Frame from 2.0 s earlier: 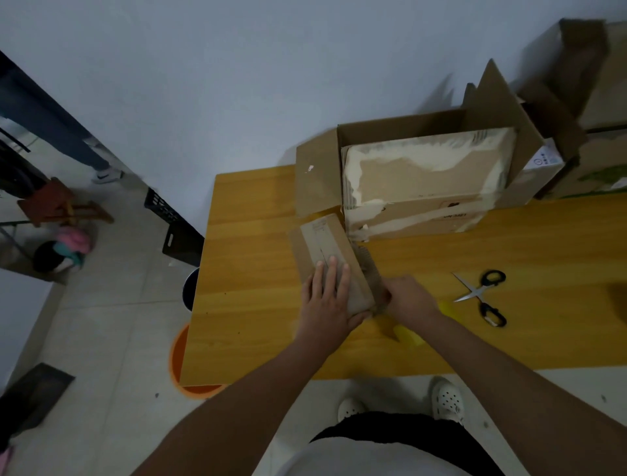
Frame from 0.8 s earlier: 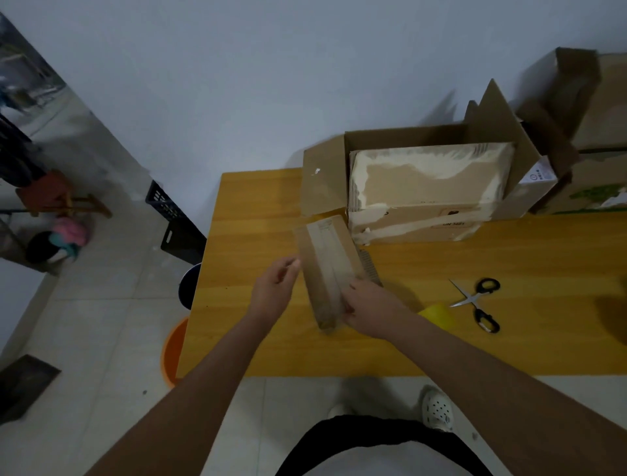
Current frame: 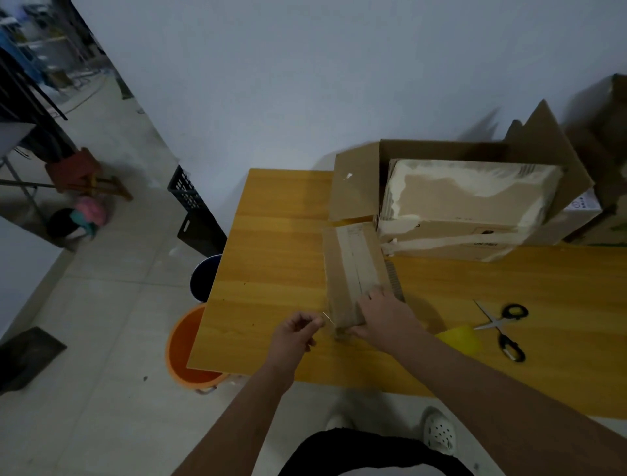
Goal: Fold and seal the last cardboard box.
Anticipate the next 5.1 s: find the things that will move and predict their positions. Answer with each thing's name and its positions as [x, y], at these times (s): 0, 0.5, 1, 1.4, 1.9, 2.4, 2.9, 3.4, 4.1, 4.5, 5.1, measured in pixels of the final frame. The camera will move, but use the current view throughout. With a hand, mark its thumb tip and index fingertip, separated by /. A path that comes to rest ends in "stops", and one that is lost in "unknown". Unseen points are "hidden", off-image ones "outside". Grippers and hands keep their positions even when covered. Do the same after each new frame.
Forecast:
small brown cardboard box: [359, 275] [360, 272] [360, 272] [360, 268] [347, 278] [343, 275] [347, 273] [329, 313] [350, 286] [357, 281] [350, 280]
yellow tape roll: [458, 341] [458, 341] [458, 341] [458, 341] [458, 341] [458, 341] [458, 341] [458, 341] [458, 341] [458, 341] [479, 348]
left hand: [319, 320]/[320, 325] [326, 304]/[329, 307] [315, 301]/[318, 300] [356, 291]/[328, 274] [320, 304]/[303, 286] [295, 274]/[287, 261] [362, 297]/[323, 249] [284, 309]/[335, 281] [345, 273]/[322, 254] [352, 260]/[331, 249] [350, 362]/[354, 363]
right hand: [343, 325]/[360, 301] [342, 322]/[358, 300] [345, 322]/[359, 302] [372, 312]/[356, 304] [375, 261]/[385, 236] [361, 241]/[367, 231] [397, 251]/[394, 253] [366, 261]/[368, 247] [380, 308]/[386, 294] [413, 306]/[409, 295] [426, 343]/[431, 333]

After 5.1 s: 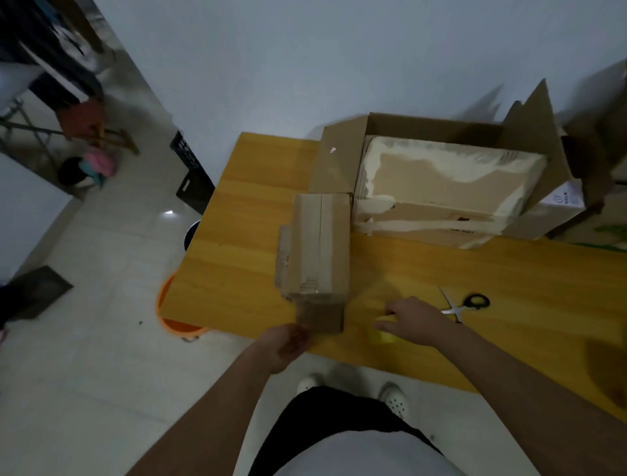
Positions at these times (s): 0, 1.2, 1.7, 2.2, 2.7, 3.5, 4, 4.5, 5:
yellow tape roll: [392, 329] [495, 343] [467, 344] [401, 312] [383, 303] [357, 312] [356, 313] [355, 304] [355, 304]
left hand: [304, 331]/[309, 332] [393, 314]/[392, 299] [295, 263]/[280, 255] [271, 288]/[246, 289] [273, 290]/[249, 293] [271, 273]/[231, 260] [291, 286]/[287, 261] [331, 293]/[316, 278] [338, 292]/[316, 280]
right hand: [373, 321]/[384, 312] [443, 306]/[442, 313] [411, 298]/[423, 296] [372, 286]/[387, 285] [348, 280]/[380, 286] [323, 284]/[356, 301] [318, 282]/[353, 299] [381, 290]/[382, 285] [462, 331]/[461, 309]

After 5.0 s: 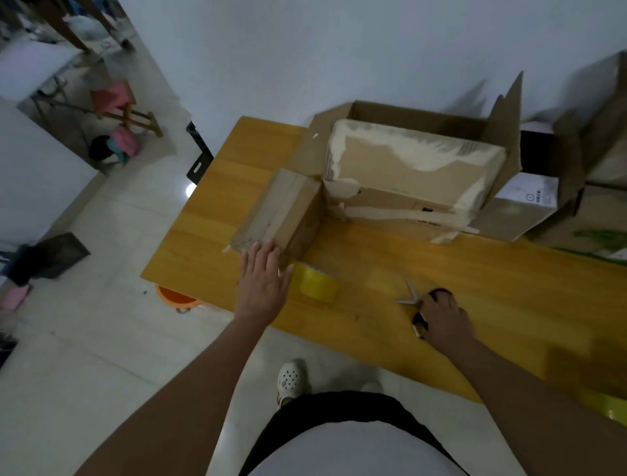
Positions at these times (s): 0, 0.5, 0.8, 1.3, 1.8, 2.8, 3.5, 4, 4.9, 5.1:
small brown cardboard box: [280, 220] [282, 222] [278, 220] [262, 219] stops
yellow tape roll: [315, 283] [315, 283] [315, 283] [315, 283] [309, 281] [331, 294] [333, 295] [335, 314] [348, 310] [338, 289]
black-handled scissors: [421, 304] [389, 285] [312, 239] [274, 237] [272, 235] [335, 232] [318, 251] [318, 261] [330, 258] [339, 264]
left hand: [290, 265]/[276, 254] [276, 259]/[278, 254] [265, 256]/[273, 248] [232, 281]/[238, 284] [305, 272]/[283, 272] [312, 272]/[309, 273] [315, 276]/[309, 274] [319, 288]/[318, 288] [320, 288]/[325, 289] [304, 297]/[307, 292]
right hand: [419, 321]/[423, 301] [399, 292]/[396, 279] [319, 251]/[306, 234] [281, 249]/[277, 230] [276, 244]/[273, 227] [341, 230]/[327, 232] [326, 243]/[319, 255] [319, 262]/[316, 263] [333, 260]/[324, 252] [344, 272]/[336, 257]

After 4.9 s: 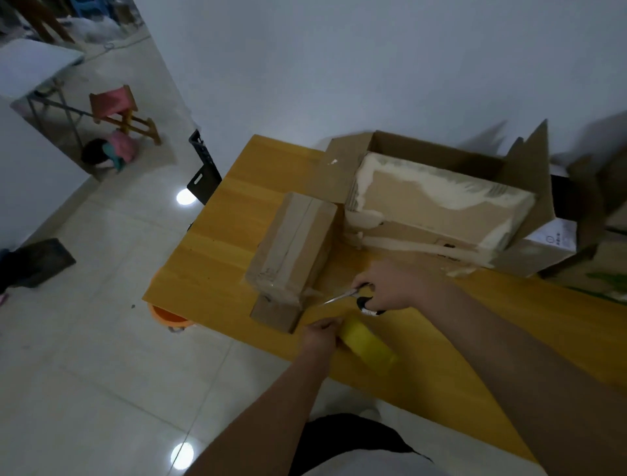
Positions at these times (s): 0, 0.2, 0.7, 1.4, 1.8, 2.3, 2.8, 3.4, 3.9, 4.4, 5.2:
yellow tape roll: [366, 344] [354, 320] [352, 325] [353, 326] [315, 313] stops
black-handled scissors: [356, 293] [364, 299] [382, 307] [413, 332] [416, 337] stops
left hand: [338, 320]/[343, 321] [320, 328]/[322, 322] [314, 343]/[313, 326] [320, 345]/[319, 338] [293, 259]/[304, 258] [289, 286]/[301, 256] [290, 295]/[297, 262] [303, 300]/[305, 255] stops
right hand: [362, 297]/[349, 286] [371, 309]/[361, 292] [378, 317]/[375, 296] [417, 325]/[420, 317] [327, 279]/[332, 264] [329, 296]/[322, 294] [329, 296]/[323, 296] [327, 294]/[324, 294] [326, 286]/[323, 284] [335, 288]/[330, 292] [303, 286]/[314, 285]

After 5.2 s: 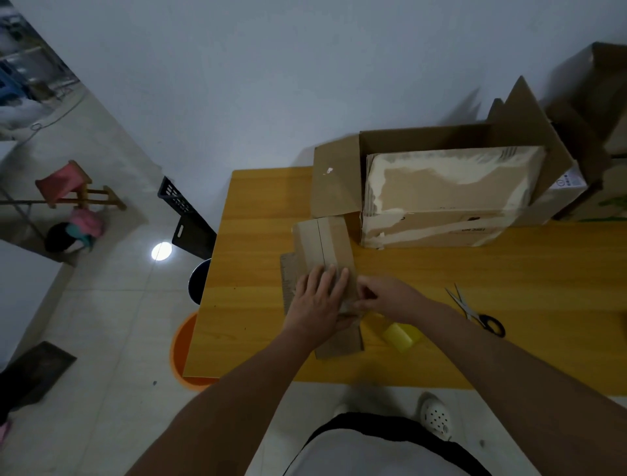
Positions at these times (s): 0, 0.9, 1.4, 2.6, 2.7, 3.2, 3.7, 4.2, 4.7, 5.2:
small brown cardboard box: [324, 275] [325, 279] [323, 278] [329, 271] [331, 271] [332, 271] [332, 270] [331, 279] [291, 275] [299, 270]
left hand: [356, 318]/[341, 272] [279, 318]/[300, 324] [280, 322]/[280, 323] [312, 288]/[308, 290] [317, 292]/[300, 293] [308, 312]/[298, 282] [305, 275]/[294, 264] [330, 307]/[308, 276] [242, 298]/[262, 291] [263, 290]/[246, 285]
right hand: [355, 306]/[365, 301] [314, 318]/[334, 298] [307, 320]/[332, 298] [337, 310]/[335, 295] [337, 308]/[336, 294] [340, 308]/[336, 293] [334, 311]/[332, 291] [351, 275]/[352, 267] [318, 246]/[310, 240] [325, 271]/[343, 251]

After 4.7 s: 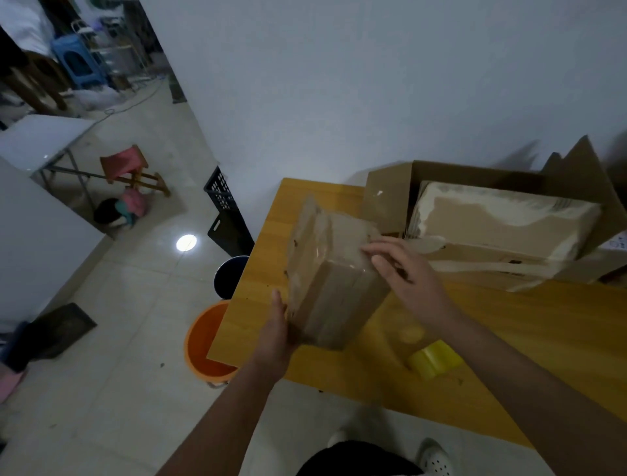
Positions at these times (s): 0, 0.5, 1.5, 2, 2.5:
small brown cardboard box: [335, 279] [341, 276] [320, 282] [291, 219] [344, 187]
left hand: [286, 291]/[301, 290] [308, 287]/[287, 281] [276, 278]/[275, 281] [272, 242]/[278, 247] [322, 196]/[322, 198]
right hand: [374, 253]/[363, 249] [372, 280]/[388, 266] [380, 269]/[371, 269] [374, 229]/[376, 219] [404, 213]/[406, 198]

